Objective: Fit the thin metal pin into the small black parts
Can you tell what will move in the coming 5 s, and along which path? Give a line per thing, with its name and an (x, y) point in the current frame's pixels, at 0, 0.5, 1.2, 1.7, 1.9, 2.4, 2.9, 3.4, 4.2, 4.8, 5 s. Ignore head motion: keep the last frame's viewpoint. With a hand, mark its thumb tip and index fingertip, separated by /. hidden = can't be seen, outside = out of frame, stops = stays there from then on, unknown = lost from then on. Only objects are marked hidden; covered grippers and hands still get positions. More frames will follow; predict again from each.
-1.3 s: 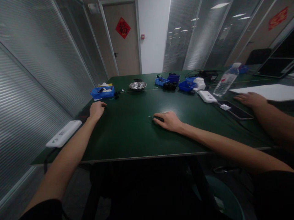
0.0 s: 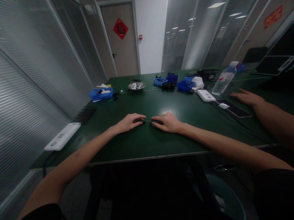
small black part: (144, 122) (144, 123) (146, 124) (147, 123) (147, 123) (122, 110) (111, 110) hidden hidden hidden hidden
left hand: (142, 123)/(146, 118) (143, 124)/(147, 122) (144, 126)/(150, 121) (145, 126)/(148, 124) (144, 125)/(149, 123) (121, 111)/(123, 109) (108, 110)/(112, 108) (106, 109)/(109, 107) (106, 109)/(110, 107) stops

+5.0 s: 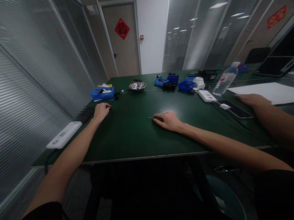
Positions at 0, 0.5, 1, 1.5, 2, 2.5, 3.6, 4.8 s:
small black part: (110, 108) (110, 107) (111, 109) (145, 122) (145, 122) (147, 124) (146, 124) (116, 108)
left hand: (109, 108)/(111, 107) (109, 108)/(111, 105) (110, 108)/(113, 106) (143, 123)/(146, 118) (144, 123)/(145, 121) (145, 124)/(147, 123) (144, 126)/(149, 119) (117, 110)/(119, 106)
right hand: (155, 120)/(153, 117) (154, 120)/(153, 117) (154, 120)/(154, 117) (154, 123)/(151, 119) (154, 124)/(151, 121) (154, 126)/(150, 122) (154, 119)/(152, 118) (154, 119)/(152, 117)

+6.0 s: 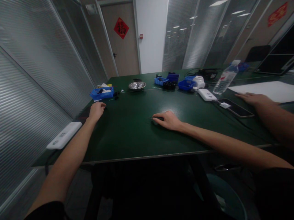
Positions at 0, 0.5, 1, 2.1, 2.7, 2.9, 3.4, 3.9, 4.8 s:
small black part: hidden hidden (106, 109) (144, 121) stops
left hand: (104, 108)/(106, 106) (104, 107)/(105, 107) (104, 108)/(105, 107) (142, 122)/(144, 120) (142, 121)/(145, 121) (142, 121)/(145, 121) (143, 121)/(145, 121) (144, 123)/(148, 122) (145, 122)/(147, 119)
right hand: (154, 119)/(153, 117) (154, 119)/(152, 118) (154, 120)/(152, 118) (153, 123)/(149, 120) (153, 124)/(149, 119) (153, 124)/(149, 120) (153, 124)/(150, 121) (152, 125)/(150, 121) (154, 123)/(151, 121)

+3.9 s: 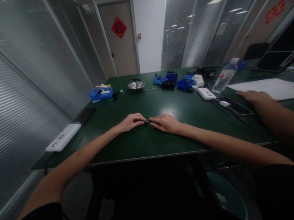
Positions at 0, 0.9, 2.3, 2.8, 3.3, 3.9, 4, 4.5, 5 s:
thin metal pin: (149, 121) (149, 121) (152, 114) (151, 120) (152, 114) (152, 109) (156, 105) (158, 103) (158, 103)
small black part: (146, 123) (145, 122) (145, 123) (145, 123) (146, 123) (145, 121) (144, 121) (118, 110) hidden
left hand: (144, 123)/(148, 122) (144, 123)/(147, 119) (145, 124)/(147, 115) (145, 125)/(147, 122) (144, 125)/(148, 122) (144, 124)/(147, 121) (143, 122)/(146, 120) (118, 111)/(119, 109) (108, 108)/(109, 107)
right hand: (152, 125)/(149, 121) (154, 124)/(150, 121) (156, 116)/(154, 114) (155, 121)/(153, 118) (155, 116)/(153, 115) (156, 112)/(154, 112) (159, 108)/(157, 108) (161, 105)/(160, 106) (161, 105)/(159, 106)

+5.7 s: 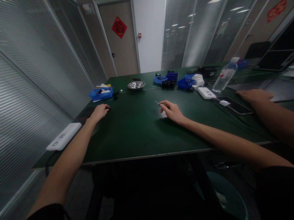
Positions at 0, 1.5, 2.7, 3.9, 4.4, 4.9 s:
left hand: (108, 110)/(110, 109) (106, 111)/(107, 109) (104, 111)/(105, 108) (105, 110)/(108, 108) (108, 111)/(111, 107) (117, 110)/(119, 106)

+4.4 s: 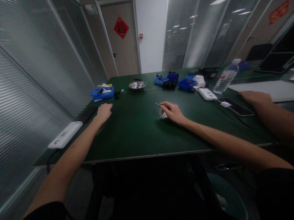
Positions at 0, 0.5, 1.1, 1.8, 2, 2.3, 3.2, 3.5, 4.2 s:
thin metal pin: (158, 105) (158, 106) (148, 119) (147, 120) (147, 120) (147, 120) (153, 113) stops
small black part: hidden (119, 109) (144, 120) (143, 121) (143, 122) (143, 122) (147, 123) (147, 124) (113, 108)
left hand: (109, 111)/(112, 106) (118, 110)/(120, 105) (142, 122)/(143, 120) (142, 121)/(144, 120) (142, 121)/(144, 121) (142, 121)/(144, 121) (144, 125)/(147, 122) (144, 125)/(150, 123) (114, 108)/(115, 107)
right hand: (161, 107)/(159, 107) (160, 108)/(158, 108) (155, 122)/(149, 119) (155, 124)/(149, 120) (155, 124)/(149, 120) (155, 124)/(149, 120) (157, 116)/(154, 113) stops

